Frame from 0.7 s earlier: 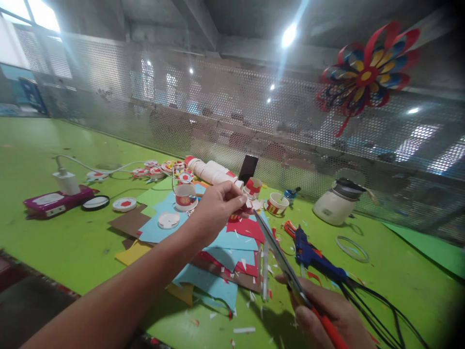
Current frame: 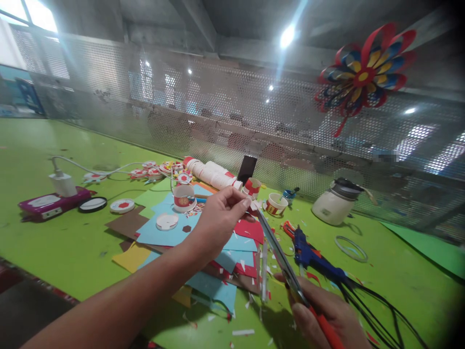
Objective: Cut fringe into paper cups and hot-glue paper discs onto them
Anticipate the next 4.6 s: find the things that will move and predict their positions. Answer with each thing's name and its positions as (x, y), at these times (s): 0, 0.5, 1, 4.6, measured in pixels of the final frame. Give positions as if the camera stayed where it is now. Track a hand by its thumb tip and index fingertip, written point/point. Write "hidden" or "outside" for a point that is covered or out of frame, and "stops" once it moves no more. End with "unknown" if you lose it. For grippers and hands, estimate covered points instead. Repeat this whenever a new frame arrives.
right hand: (289, 303)/(274, 282) (288, 301)/(274, 281) (287, 300)/(275, 281) (292, 314)/(275, 285)

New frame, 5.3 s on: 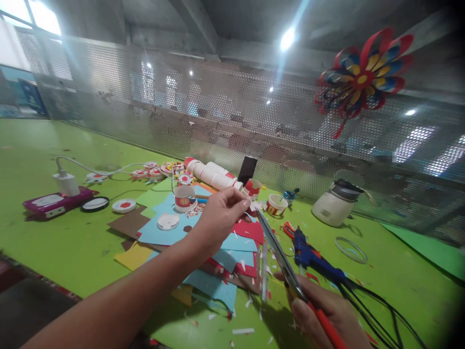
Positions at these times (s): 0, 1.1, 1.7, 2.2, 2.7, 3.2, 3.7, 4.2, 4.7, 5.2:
large scissors with red and yellow handles: (296, 288) (296, 286) (297, 285) (296, 285) (298, 274) (313, 263) (301, 265) (269, 275) (271, 290) (272, 296)
small white fringed paper disc: (254, 205) (255, 208) (255, 207) (255, 208) (259, 215) (272, 240) (259, 217) (218, 218) (185, 219) (180, 226)
left hand: (253, 202)/(250, 206) (255, 205)/(252, 209) (255, 205)/(252, 208) (255, 205)/(251, 209) (262, 212)/(257, 216) (274, 237)/(272, 235) (260, 212)/(257, 214) (217, 191)/(215, 192) (186, 230)/(187, 231) (180, 228)/(182, 231)
right hand: (290, 300)/(276, 280) (289, 298)/(276, 281) (289, 300)/(277, 283) (289, 297)/(274, 285) (291, 281)/(281, 274) (301, 269)/(295, 257) (288, 271)/(286, 251) (269, 290)/(266, 265) (272, 311)/(271, 287) (196, 250)/(195, 240)

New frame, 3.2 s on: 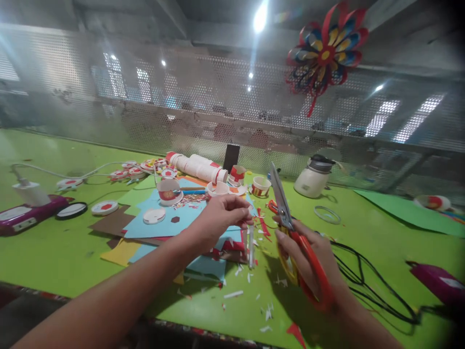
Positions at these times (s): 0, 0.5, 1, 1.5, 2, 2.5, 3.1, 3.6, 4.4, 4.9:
large scissors with red and yellow handles: (290, 230) (281, 235) (255, 249) (258, 262) stops
small white fringed paper disc: (251, 215) (237, 197) (201, 204) (170, 211) (166, 219) (165, 214) (206, 207) (252, 213) (248, 231) (247, 225)
left hand: (252, 212)/(251, 211) (238, 193)/(236, 194) (197, 179)/(195, 180) (172, 221)/(173, 222) (166, 220)/(169, 223) (166, 221)/(169, 225) (206, 208)/(205, 208) (249, 217)/(249, 214) (249, 228)/(248, 233) (245, 220)/(243, 224)
right hand: (278, 236)/(274, 228) (268, 240)/(267, 225) (254, 260)/(252, 240) (258, 277)/(258, 258) (185, 238)/(184, 230) (189, 247)/(189, 239) (213, 220)/(215, 224) (257, 218)/(253, 213) (249, 235)/(240, 216) (251, 225)/(250, 223)

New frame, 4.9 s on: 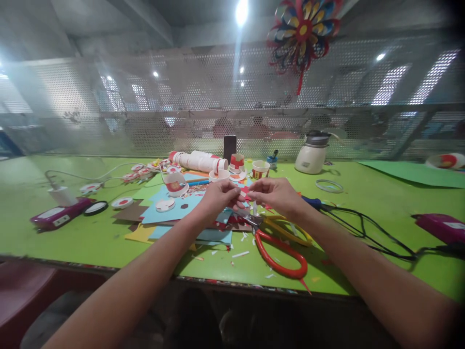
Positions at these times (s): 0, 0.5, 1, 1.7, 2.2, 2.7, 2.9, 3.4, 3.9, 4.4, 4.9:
left hand: (242, 190)/(241, 194) (247, 197)/(248, 199) (246, 196)/(249, 199) (242, 198)/(244, 195) (246, 199)/(246, 200) (244, 200)/(244, 200) (245, 201)/(246, 201) (244, 198)/(244, 199) (247, 198)/(243, 198) (245, 198)/(242, 199) (243, 198)/(242, 199)
right hand: (248, 194)/(247, 193) (247, 196)/(246, 196) (247, 198)/(247, 198) (247, 193)/(250, 196) (244, 200)/(246, 201) (243, 199)/(248, 201) (243, 200)/(246, 198) (243, 198)/(243, 201) (243, 199)/(249, 204) (245, 200)/(243, 204) (245, 200)/(245, 203)

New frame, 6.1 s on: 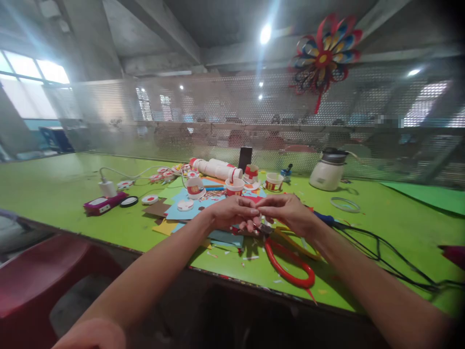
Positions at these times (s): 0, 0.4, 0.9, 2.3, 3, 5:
left hand: (259, 213)/(259, 216) (257, 204)/(257, 205) (258, 203)/(257, 205) (263, 206)/(262, 209) (217, 214)/(213, 212) (193, 205)/(189, 206)
right hand: (260, 210)/(256, 210) (261, 205)/(253, 199) (258, 208)/(251, 198) (260, 201)/(261, 206) (255, 208)/(260, 218) (254, 211)/(253, 206)

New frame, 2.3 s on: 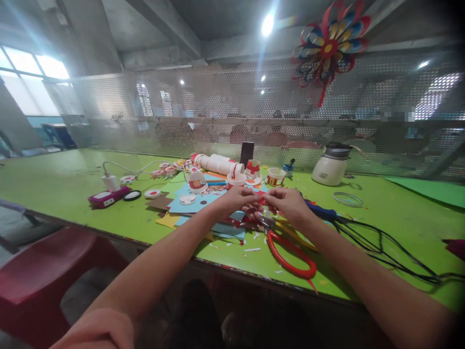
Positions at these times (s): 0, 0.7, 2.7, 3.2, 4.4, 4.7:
left hand: (264, 200)/(263, 203) (218, 208)/(215, 206) (195, 199)/(191, 201) (193, 198)/(192, 201) (193, 200)/(194, 200) (194, 187)/(193, 185)
right hand: (261, 195)/(262, 200) (256, 202)/(261, 212) (255, 205)/(254, 200) stops

